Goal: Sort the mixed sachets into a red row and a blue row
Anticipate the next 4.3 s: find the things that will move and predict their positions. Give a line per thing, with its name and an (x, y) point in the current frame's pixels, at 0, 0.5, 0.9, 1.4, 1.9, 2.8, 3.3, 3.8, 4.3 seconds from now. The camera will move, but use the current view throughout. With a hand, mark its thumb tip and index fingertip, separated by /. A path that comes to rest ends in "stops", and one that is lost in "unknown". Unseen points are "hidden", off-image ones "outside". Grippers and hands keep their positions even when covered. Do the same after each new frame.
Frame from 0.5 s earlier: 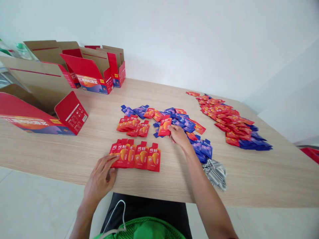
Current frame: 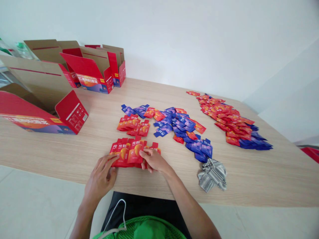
red sachet: (143, 129) (143, 129) (143, 129) (143, 129) (143, 129) (151, 131) (145, 151) stops
right hand: (138, 152)/(139, 158) (138, 156)/(145, 164) (136, 157)/(143, 163) (147, 132)/(150, 141) (144, 128)/(148, 133) (150, 129)/(156, 135) (146, 151)/(148, 156) (148, 155)/(152, 161) (147, 156)/(152, 160)

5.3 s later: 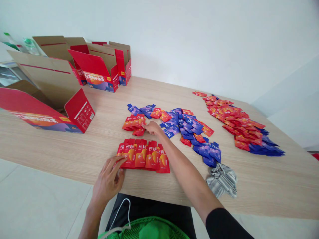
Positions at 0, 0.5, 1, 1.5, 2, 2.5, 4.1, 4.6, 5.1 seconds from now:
red sachet: (140, 129) (148, 126) (141, 144) (135, 154) stops
red sachet: (135, 122) (135, 122) (135, 122) (135, 122) (135, 122) (135, 122) (141, 122) (154, 123) (151, 151)
right hand: (138, 125)/(144, 130) (148, 120)/(149, 124) (141, 135)/(144, 140) (137, 150)/(143, 156) (144, 147)/(149, 150) (152, 155)/(155, 149) (140, 123)/(145, 126) (155, 122)/(154, 129) (151, 148)/(155, 154)

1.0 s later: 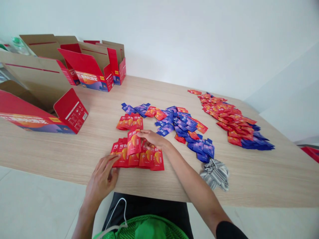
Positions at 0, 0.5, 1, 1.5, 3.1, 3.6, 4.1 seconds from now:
red sachet: (134, 143) (129, 153) stops
red sachet: (137, 122) (137, 122) (137, 122) (137, 122) (133, 121) (146, 122) (141, 149)
right hand: (134, 134)/(137, 139) (131, 149)/(137, 155) (139, 146)/(144, 148) (147, 154)/(150, 148) (135, 122)/(140, 125) (150, 121)/(149, 128) (145, 146)/(149, 152)

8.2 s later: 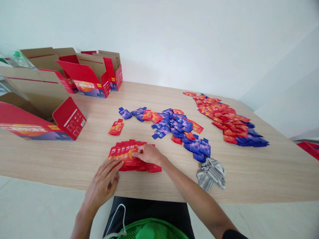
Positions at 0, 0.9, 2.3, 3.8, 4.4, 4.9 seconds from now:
blue sachet: hidden hidden (209, 149) (177, 158) stops
blue sachet: hidden hidden (192, 146) (190, 147) (199, 148) (190, 161)
left hand: (115, 174)/(123, 161) (118, 181)/(125, 184) (174, 178)/(183, 169) (172, 177)/(181, 167) (172, 176)/(181, 167) (173, 174)/(180, 169)
right hand: (133, 155)/(138, 159) (187, 158)/(185, 159) (221, 153)/(213, 145) (190, 150)/(189, 147) (201, 152)/(196, 150) (198, 172)/(192, 172)

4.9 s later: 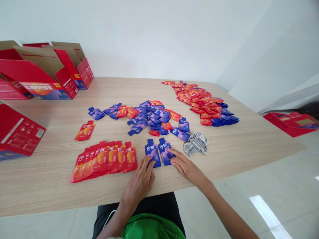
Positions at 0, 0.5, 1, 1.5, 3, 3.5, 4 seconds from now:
blue sachet: (181, 135) (181, 135) (181, 135) (181, 135) (176, 150) stops
gray striped cloth: (196, 144) (196, 144) (196, 144) (207, 137) stops
right hand: (174, 162)/(169, 163) (171, 163)/(167, 165) (178, 153)/(178, 147) (199, 138)/(196, 134) (175, 160)/(173, 152) (185, 145)/(182, 140) (180, 130)/(181, 125)

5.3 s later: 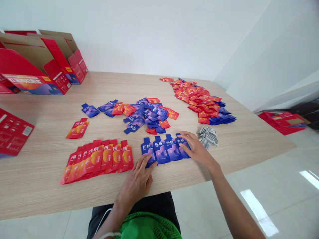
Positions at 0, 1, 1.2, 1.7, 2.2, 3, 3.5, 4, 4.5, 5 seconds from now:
blue sachet: (160, 128) (163, 129) (162, 133) (156, 149) stops
left hand: (146, 173)/(157, 162) (147, 173)/(156, 162) (147, 172)/(156, 159) (148, 171)/(153, 155) (148, 171)/(154, 157) (148, 172)/(155, 158) (148, 172)/(156, 158) (147, 174)/(159, 159) stops
right hand: (180, 144)/(177, 137) (167, 130)/(164, 132) (169, 139)/(164, 140) (161, 159)/(158, 161) (160, 161)/(158, 163) (159, 164)/(156, 163) (156, 138)/(153, 135) (152, 137)/(154, 138) stops

